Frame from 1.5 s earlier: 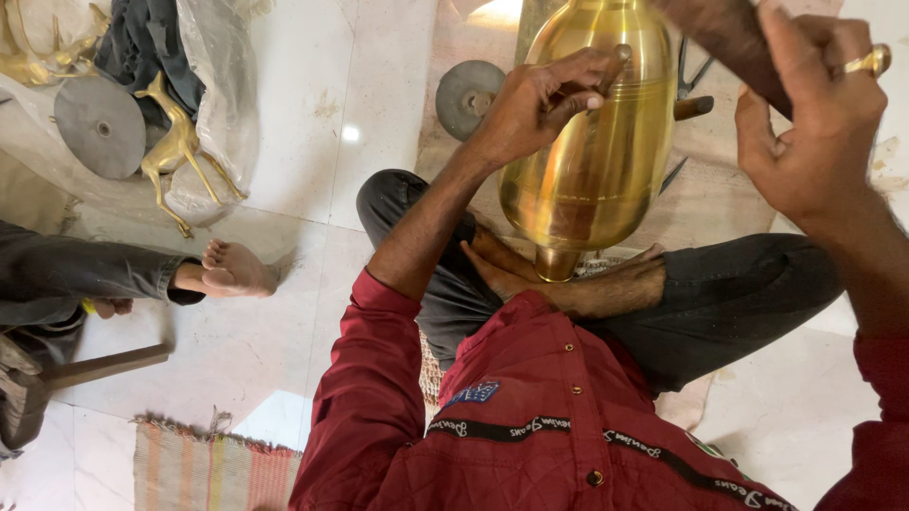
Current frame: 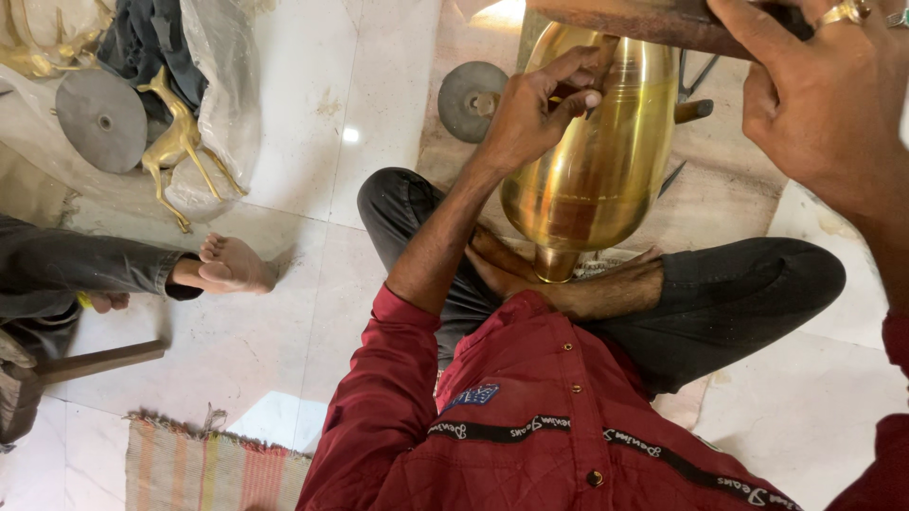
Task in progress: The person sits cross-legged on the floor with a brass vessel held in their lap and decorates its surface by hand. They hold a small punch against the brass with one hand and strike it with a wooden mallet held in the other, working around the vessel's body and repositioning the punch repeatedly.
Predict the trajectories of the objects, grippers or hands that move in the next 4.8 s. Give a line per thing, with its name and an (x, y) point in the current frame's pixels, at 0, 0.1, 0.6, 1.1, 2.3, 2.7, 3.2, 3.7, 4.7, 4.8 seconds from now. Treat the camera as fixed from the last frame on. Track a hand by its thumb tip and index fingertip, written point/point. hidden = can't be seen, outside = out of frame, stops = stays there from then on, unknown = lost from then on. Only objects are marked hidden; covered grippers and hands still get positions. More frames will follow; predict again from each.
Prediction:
small metal punch: (601, 68) (598, 68) (588, 71) (575, 76) (549, 93) (548, 90) (542, 93) (544, 94) stops
flat wooden mallet stick: (675, 21) (748, 31) (727, 24) (691, 21) (590, 22) (595, 34) (584, 31) (578, 34) (589, 42) (581, 44)
left hand: (595, 99)/(598, 49) (593, 100)/(595, 49) (586, 104)/(584, 53) (578, 108)/(570, 64) (562, 114)/(552, 82) (562, 114)/(551, 82) (557, 115)/(543, 84) stops
right hand: (767, 58)/outside (751, 62)/outside (738, 52)/outside (742, 51)/outside (697, 51)/(653, 17) (682, 46)/(635, 12) (677, 48)/(631, 17) (675, 55)/(617, 11) (682, 64)/(641, 28) (681, 75)/(633, 33)

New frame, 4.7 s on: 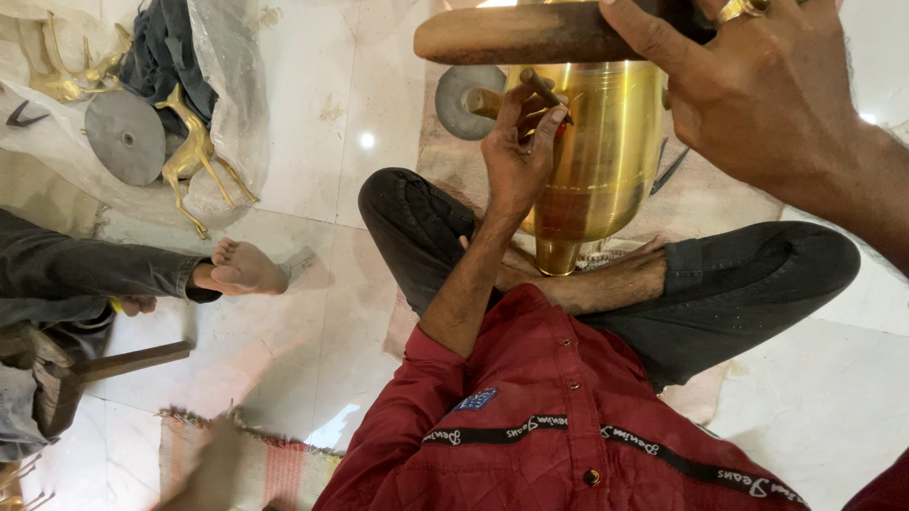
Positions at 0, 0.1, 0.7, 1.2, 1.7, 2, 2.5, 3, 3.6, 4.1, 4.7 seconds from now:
small metal punch: (544, 92) (545, 93) (547, 91) (553, 90) (555, 90) (560, 95) (563, 99) (569, 100) (576, 102) stops
flat wooden mallet stick: (575, 33) (569, 35) (571, 31) (585, 21) (597, 28) (621, 49) (635, 58) (639, 60) (651, 66) (662, 77) (681, 91)
left hand: (559, 111)/(546, 81) (559, 113)/(545, 84) (559, 112)/(546, 81) (564, 113)/(548, 77) (567, 115)/(553, 79) (569, 118)/(553, 82) (570, 121)/(554, 81) (574, 120)/(570, 93) (579, 120)/(578, 80) (583, 131)/(585, 86) (577, 131)/(576, 84)
right hand: (673, 48)/(625, 15) (674, 60)/(620, 20) (681, 61)/(629, 18) (705, 65)/(649, 34) (714, 67)/(657, 32) (713, 80)/(660, 39) (717, 81)/(670, 44) (724, 94)/(685, 51) (736, 107)/(697, 59) (738, 124)/(714, 76) (727, 151)/(736, 97)

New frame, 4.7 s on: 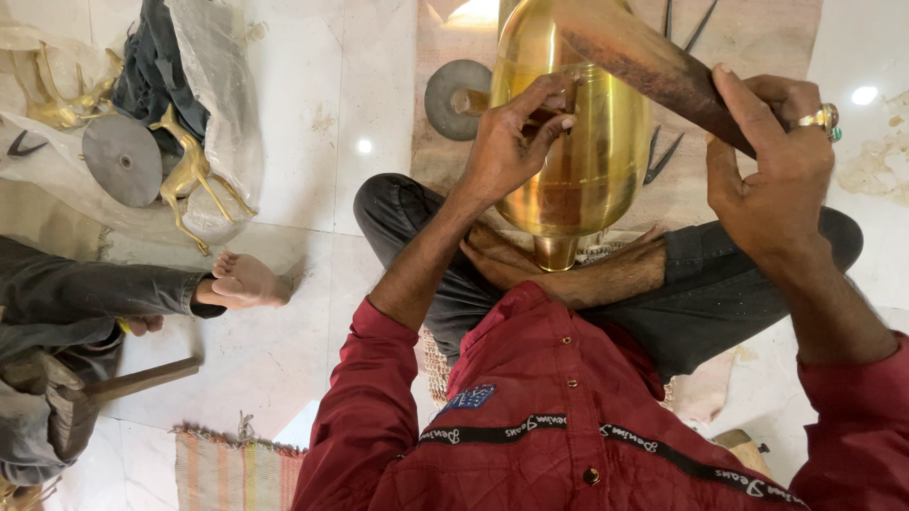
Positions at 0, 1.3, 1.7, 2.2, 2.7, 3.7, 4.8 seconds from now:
small metal punch: (571, 97) (572, 105) (574, 101) (577, 96) (581, 102) (594, 112) (599, 133)
flat wooden mallet stick: (670, 78) (663, 59) (644, 66) (654, 62) (657, 70) (661, 98) (720, 134)
left hand: (569, 125)/(565, 78) (567, 130)/(566, 84) (570, 127)/(565, 83) (572, 122)/(573, 69) (568, 122)/(580, 81) (566, 130)/(600, 84) (584, 134)/(620, 109)
right hand: (721, 135)/(726, 80) (715, 115)/(700, 56) (716, 98)/(685, 56) (720, 108)/(705, 49) (723, 121)/(699, 67) (709, 164)/(702, 106) (690, 194)/(733, 149)

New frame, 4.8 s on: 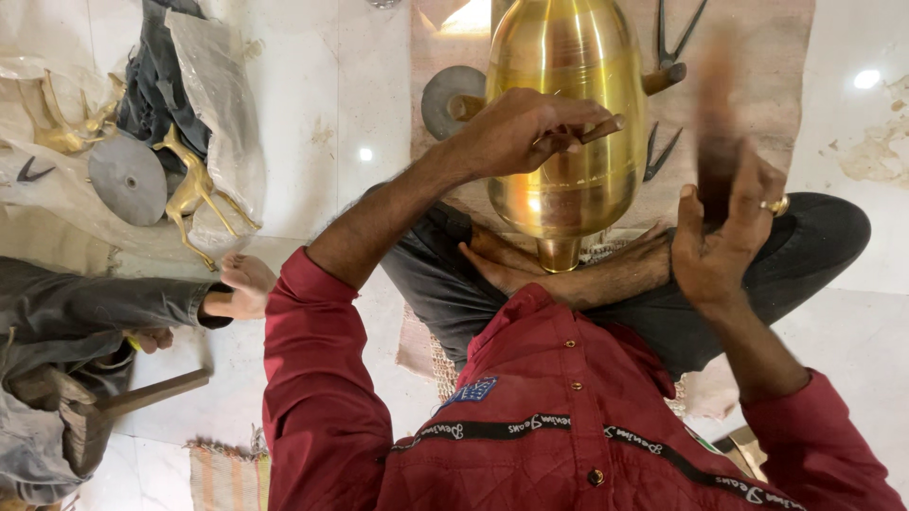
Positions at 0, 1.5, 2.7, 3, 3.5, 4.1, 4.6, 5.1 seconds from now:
small metal punch: (596, 132) (600, 156) (590, 173) (595, 174) (590, 176) (580, 184) (496, 82) (449, 162)
flat wooden mallet stick: (719, 128) (721, 180) (721, 223) (676, 213) (698, 242) (692, 239) (665, 158) (693, 116)
left hand: (582, 134)/(617, 108) (587, 162)/(622, 143) (573, 173)/(607, 161) (578, 176)/(610, 166) (575, 174)/(609, 166) (568, 179)/(599, 178) (504, 101)/(502, 73) (448, 158)/(465, 167)
right hand: (692, 189)/(733, 142) (689, 220)/(747, 179) (682, 232)/(729, 218) (667, 237)/(693, 214) (666, 239)/(698, 208) (670, 244)/(688, 224) (666, 224)/(696, 171) (650, 131)/(644, 126)

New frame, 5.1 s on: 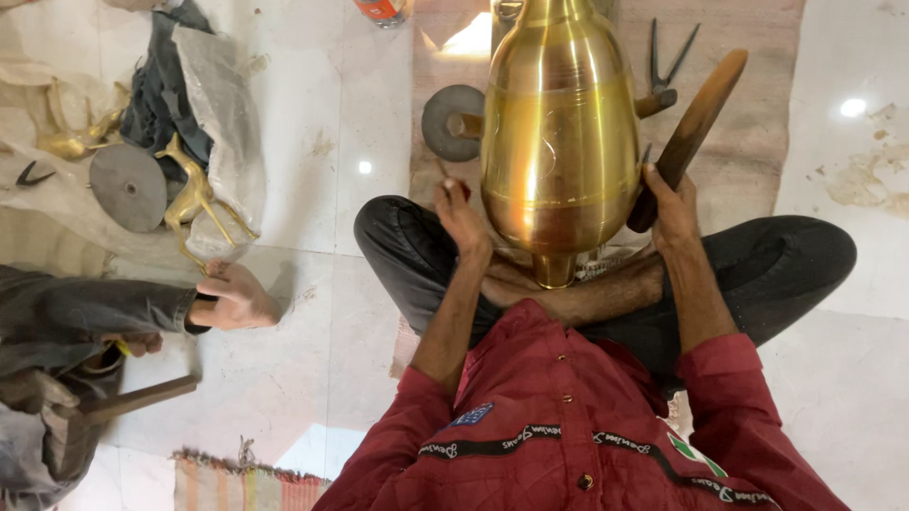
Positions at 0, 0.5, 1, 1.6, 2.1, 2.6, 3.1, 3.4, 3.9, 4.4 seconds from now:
small metal punch: (447, 177) (456, 161) (460, 149) (489, 112) (514, 105) (522, 107) (526, 106) stops
flat wooden mallet stick: (686, 139) (685, 155) (681, 180) (723, 103) (654, 59) (573, 36) (527, 61) (527, 60) (522, 51) (523, 50)
left hand: (446, 173)/(463, 182) (456, 161)/(469, 171) (462, 152)/(475, 165) (499, 124)/(495, 106) (533, 116)/(505, 89) (539, 116)/(505, 92) (545, 118)/(512, 95) (543, 114)/(510, 91) (545, 111)/(519, 89) (545, 112)/(520, 85)
right hand: (644, 152)/(638, 148) (641, 167)/(629, 164) (636, 189)/(623, 176) (695, 172)/(735, 125) (738, 76)/(691, 42) (675, 61)/outside (599, 60)/(552, 39) (596, 53)/(540, 35) (585, 48)/(535, 16) (586, 48)/(542, 9)

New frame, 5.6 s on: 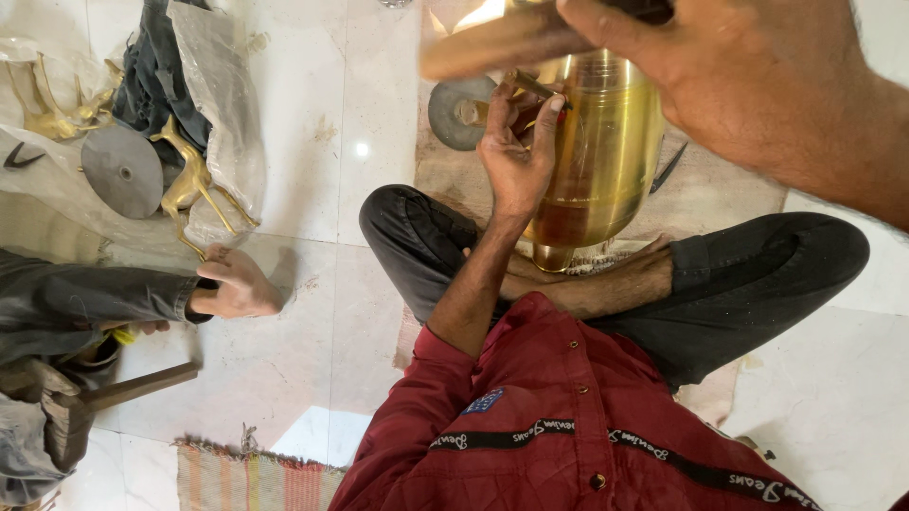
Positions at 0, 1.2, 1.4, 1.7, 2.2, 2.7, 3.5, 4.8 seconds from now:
small metal punch: (538, 88) (542, 79) (543, 79) (546, 78) (550, 80) (558, 81) stops
flat wooden mallet stick: (547, 33) (547, 15) (548, 17) (570, 24) (590, 28) (596, 26) (599, 21) (701, 25)
left hand: (555, 104)/(529, 73) (556, 99)/(534, 65) (557, 99)/(535, 63) (557, 99)/(537, 62) (559, 99)/(542, 61) (563, 99)/(549, 57) (562, 102)/(553, 57) (567, 104)/(558, 51)
right hand: (649, 32)/(596, 5) (662, 29)/outside (674, 30)/(624, 3) (670, 33)/outside (685, 38)/outside (691, 47)/(645, 3) (699, 58)/(649, 4) (725, 63)/outside

